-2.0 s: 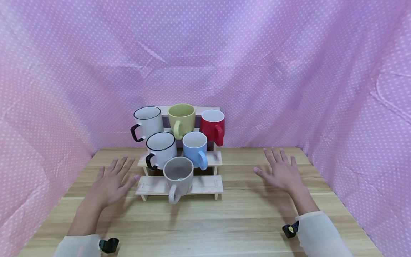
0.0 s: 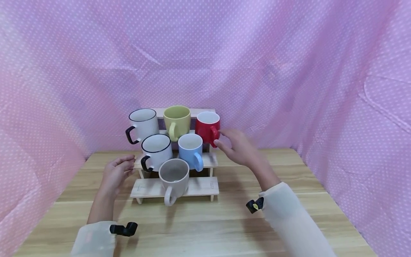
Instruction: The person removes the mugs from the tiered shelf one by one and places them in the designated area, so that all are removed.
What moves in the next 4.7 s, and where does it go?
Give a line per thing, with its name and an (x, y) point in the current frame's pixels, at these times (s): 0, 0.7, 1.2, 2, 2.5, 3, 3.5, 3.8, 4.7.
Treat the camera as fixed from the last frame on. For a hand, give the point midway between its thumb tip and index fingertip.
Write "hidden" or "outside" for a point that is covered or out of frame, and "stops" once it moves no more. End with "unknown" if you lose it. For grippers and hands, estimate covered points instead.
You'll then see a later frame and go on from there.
red mug: (207, 128) (207, 127) (207, 127) (213, 128) (235, 126) (256, 133) (265, 145) (269, 148) (272, 148)
right hand: (215, 138) (211, 135) (211, 134) (223, 134) (245, 132) (264, 140) (271, 150) (274, 153) (280, 155)

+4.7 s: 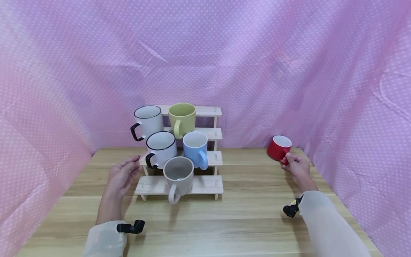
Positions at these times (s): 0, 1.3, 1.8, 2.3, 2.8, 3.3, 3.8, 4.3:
right hand: (286, 155) (281, 134) (258, 126) (236, 123) (214, 125) (192, 128) (175, 133) (172, 133)

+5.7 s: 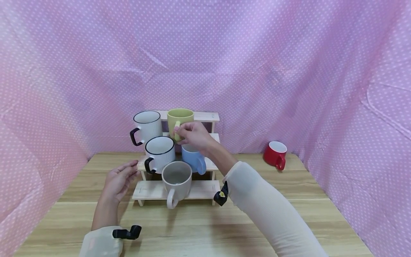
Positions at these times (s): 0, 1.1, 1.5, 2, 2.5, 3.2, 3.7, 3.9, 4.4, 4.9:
yellow-green mug: (180, 124) (180, 122) (189, 114) (207, 111) (232, 114) (252, 132) (252, 145) (253, 148) (256, 151) (257, 149)
right hand: (171, 132) (177, 124) (187, 118) (208, 117) (234, 121) (253, 139) (255, 149) (256, 152) (259, 155) (261, 156)

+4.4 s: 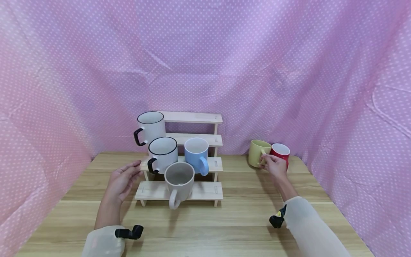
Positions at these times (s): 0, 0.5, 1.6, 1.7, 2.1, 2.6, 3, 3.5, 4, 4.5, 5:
right hand: (261, 157) (264, 158) (267, 160) (266, 160) (267, 150) (241, 131) (216, 124) (186, 123) (157, 129) (139, 134) (134, 137)

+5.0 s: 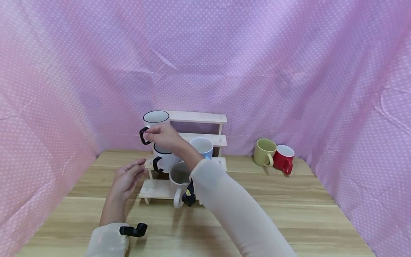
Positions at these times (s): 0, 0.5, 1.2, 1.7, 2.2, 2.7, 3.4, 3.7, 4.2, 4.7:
white mug with thin black rim and black handle: (157, 124) (157, 124) (156, 124) (157, 125) (157, 125) (156, 125) (153, 120) (156, 115) (172, 105) (198, 101)
right hand: (140, 136) (137, 137) (136, 138) (138, 133) (139, 131) (140, 129) (141, 127) (143, 122) (162, 113) (190, 109)

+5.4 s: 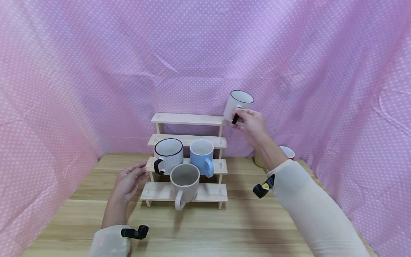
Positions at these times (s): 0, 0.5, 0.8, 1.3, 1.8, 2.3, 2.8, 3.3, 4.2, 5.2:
white mug with thin black rim and black handle: (239, 106) (257, 118) (254, 126) (250, 141) (245, 153) stops
right hand: (234, 110) (252, 121) (252, 131) (248, 146) (245, 156) (245, 161) (244, 162) (245, 164) (249, 158) (220, 165)

